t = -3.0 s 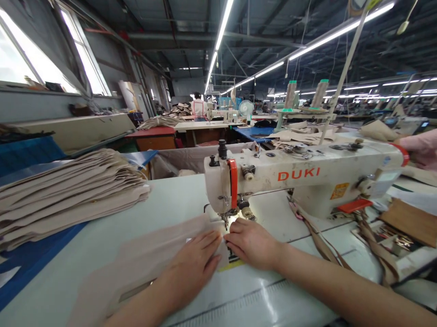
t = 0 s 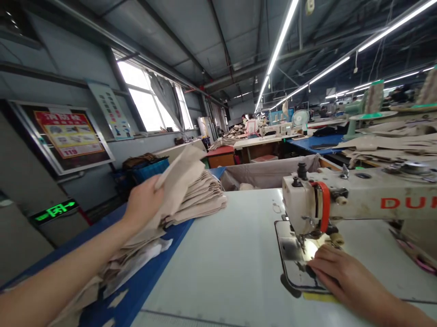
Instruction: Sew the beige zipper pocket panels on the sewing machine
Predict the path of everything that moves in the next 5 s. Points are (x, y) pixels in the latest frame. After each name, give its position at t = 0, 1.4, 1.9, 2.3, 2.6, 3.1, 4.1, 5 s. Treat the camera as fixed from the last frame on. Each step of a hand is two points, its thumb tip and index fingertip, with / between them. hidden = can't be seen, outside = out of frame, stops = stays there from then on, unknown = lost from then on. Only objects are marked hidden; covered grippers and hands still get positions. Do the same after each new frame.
beige zipper pocket panel: (167, 193) (186, 184) stops
beige zipper pocket panel: hidden (84, 214) (207, 288) (228, 290) (233, 283) (252, 279) (246, 283) (246, 283)
left hand: (165, 184)/(171, 182) (66, 200)/(75, 206) (241, 279)/(255, 274) (275, 295)/(275, 265) (285, 288)/(280, 256) (224, 273)/(231, 259) (128, 274)/(133, 277) (134, 263)/(136, 269)
right hand: (314, 268)/(311, 276) (313, 274)/(307, 274) (314, 267)/(312, 276) (314, 268)/(315, 277) (309, 294)/(307, 295) (314, 294)/(308, 300) stops

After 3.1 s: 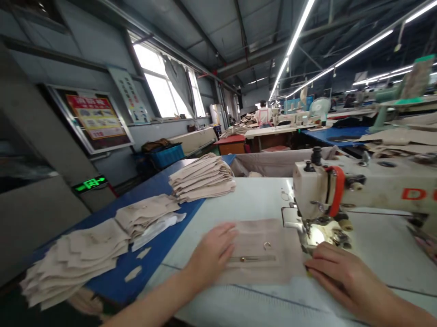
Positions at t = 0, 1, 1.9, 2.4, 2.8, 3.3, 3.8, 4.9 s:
beige zipper pocket panel: (254, 252) (249, 254) (249, 254) (248, 254) (249, 252) (239, 248) (242, 248) (243, 240)
small white label: hidden hidden hidden hidden (173, 219) (231, 228) (293, 237) (294, 234)
left hand: (229, 244)/(236, 234) (148, 236)/(152, 240) (152, 228)/(154, 233) (159, 229)/(157, 235) (170, 220)/(171, 223) (284, 244)/(287, 254) (290, 242)/(292, 251) (287, 236)/(295, 248)
right hand: (312, 270)/(305, 274) (310, 271)/(306, 272) (310, 269)/(306, 273) (309, 268)/(304, 273) (309, 265)/(310, 275) (313, 263)/(308, 265) (310, 267)/(306, 268) (309, 264)/(307, 269)

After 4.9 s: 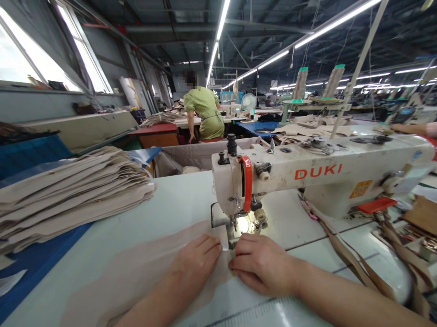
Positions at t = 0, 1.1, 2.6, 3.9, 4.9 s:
beige zipper pocket panel: (147, 283) (145, 285) (163, 263) (61, 232) (56, 177)
small white label: (222, 240) (207, 247) (217, 228) hidden hidden
left hand: (213, 247)/(223, 255) (219, 268)/(225, 251) (230, 241)/(235, 230) outside unknown
right hand: (235, 272)/(234, 275) (232, 255)/(234, 256) (241, 239)/(242, 241) (238, 256)/(239, 268) (237, 266)/(232, 267)

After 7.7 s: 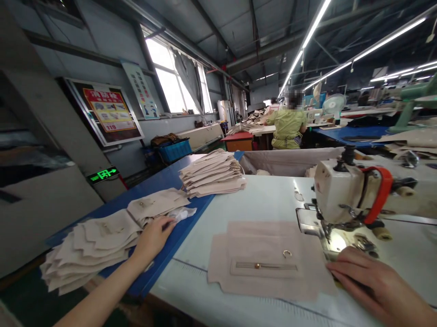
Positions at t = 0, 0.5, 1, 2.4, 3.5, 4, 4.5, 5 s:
beige zipper pocket panel: (268, 260) (267, 259) (268, 260) (265, 249) (265, 249) (265, 249) (262, 249) (262, 245)
small white label: hidden (175, 216) (171, 217) (322, 250) (315, 250) (328, 256) (310, 257) (312, 256)
left hand: (174, 222)/(176, 223) (172, 221)/(175, 225) (166, 218)/(170, 220) (324, 251)/(328, 249) (308, 252)/(294, 266) (321, 253)/(335, 251) (297, 248)/(308, 256) (301, 247)/(317, 254)

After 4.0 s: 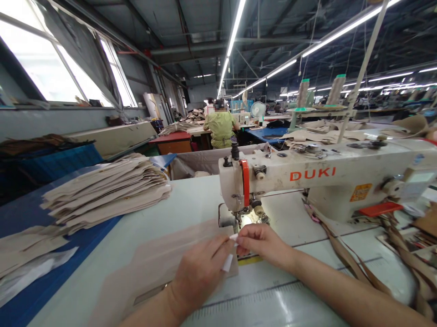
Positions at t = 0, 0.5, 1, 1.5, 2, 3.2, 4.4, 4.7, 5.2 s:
beige zipper pocket panel: (164, 274) (164, 276) (167, 269) (170, 260) (173, 256) (170, 264) (170, 259) (169, 259) (178, 249)
small white label: (230, 251) (221, 257) (224, 254) (228, 255) (228, 253) (216, 249) (218, 247) (217, 247) (220, 236)
left hand: (222, 252)/(235, 243) (211, 252)/(222, 256) (215, 250)/(230, 249) (220, 250)/(231, 254) (217, 246)/(233, 249) (218, 261)/(233, 249) (220, 260)/(232, 246) (220, 261)/(232, 247) (225, 248)/(236, 237)
right hand: (235, 239)/(236, 250) (237, 266)/(234, 273) (239, 273)/(235, 274) (240, 274)/(241, 278) (240, 276)/(243, 279) (239, 253)/(241, 255) (238, 246)/(240, 249) (240, 242)/(240, 245) (242, 235)/(242, 237)

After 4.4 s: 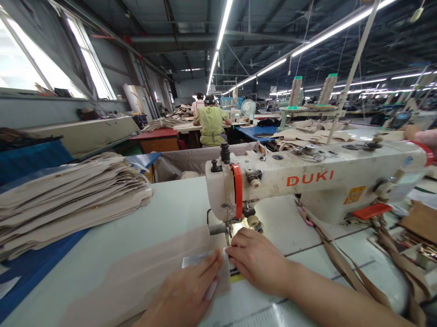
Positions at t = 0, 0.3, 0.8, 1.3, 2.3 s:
beige zipper pocket panel: (147, 286) (145, 285) (156, 272) (161, 265) (157, 270)
small white label: (206, 263) (205, 262) (209, 249) (211, 242) (211, 241)
left hand: (209, 277)/(222, 259) (209, 278)/(223, 260) (215, 262)/(227, 247) (221, 256)/(230, 241) (219, 253)/(230, 240)
right hand: (230, 259)/(231, 262) (232, 255)/(231, 258) (233, 246)/(234, 248) (237, 245)/(239, 250) (239, 244)/(238, 248)

